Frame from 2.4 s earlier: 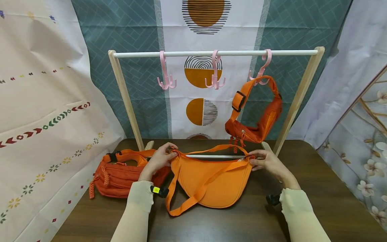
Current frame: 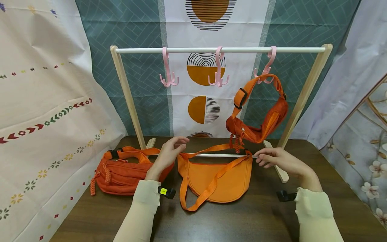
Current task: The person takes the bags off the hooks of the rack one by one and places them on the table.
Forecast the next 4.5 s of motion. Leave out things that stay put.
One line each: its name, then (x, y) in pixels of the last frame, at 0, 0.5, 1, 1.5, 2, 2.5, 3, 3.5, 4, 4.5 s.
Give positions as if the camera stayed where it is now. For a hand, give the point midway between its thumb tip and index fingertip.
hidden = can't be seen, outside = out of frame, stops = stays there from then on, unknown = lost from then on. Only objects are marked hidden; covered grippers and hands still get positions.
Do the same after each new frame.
left hand: (185, 143) (188, 139) (193, 138) (202, 139) (210, 122) (220, 108) (227, 103) (237, 93) (247, 88) (253, 83)
right hand: (256, 157) (261, 154) (269, 144) (272, 135) (282, 113) (294, 79) (288, 62) (279, 53) (267, 51) (264, 52)

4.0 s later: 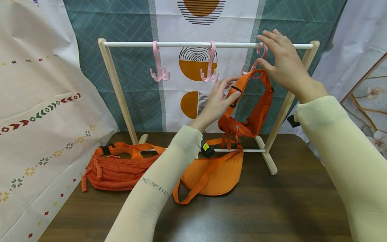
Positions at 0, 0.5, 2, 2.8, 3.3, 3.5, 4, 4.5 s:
dark orange waist bag: (247, 124) (247, 124) (249, 132) (232, 137) (227, 138) (227, 140) (246, 134) (259, 120)
left hand: (238, 84) (244, 79) (257, 70) (239, 82) (230, 79) (228, 79) (210, 106) (218, 129)
right hand: (257, 48) (255, 49) (254, 49) (276, 57) (260, 102) (254, 110) (269, 94) (267, 67)

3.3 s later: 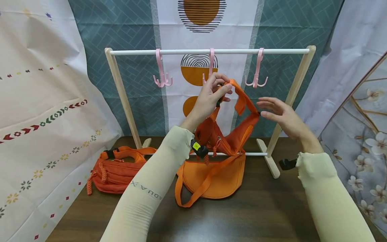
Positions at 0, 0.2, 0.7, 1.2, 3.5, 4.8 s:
dark orange waist bag: (227, 140) (228, 142) (245, 136) (257, 122) (296, 177) (287, 171)
left hand: (229, 84) (226, 83) (211, 109) (219, 131) (260, 167) (259, 167)
right hand: (259, 105) (254, 113) (267, 97) (263, 72) unknown

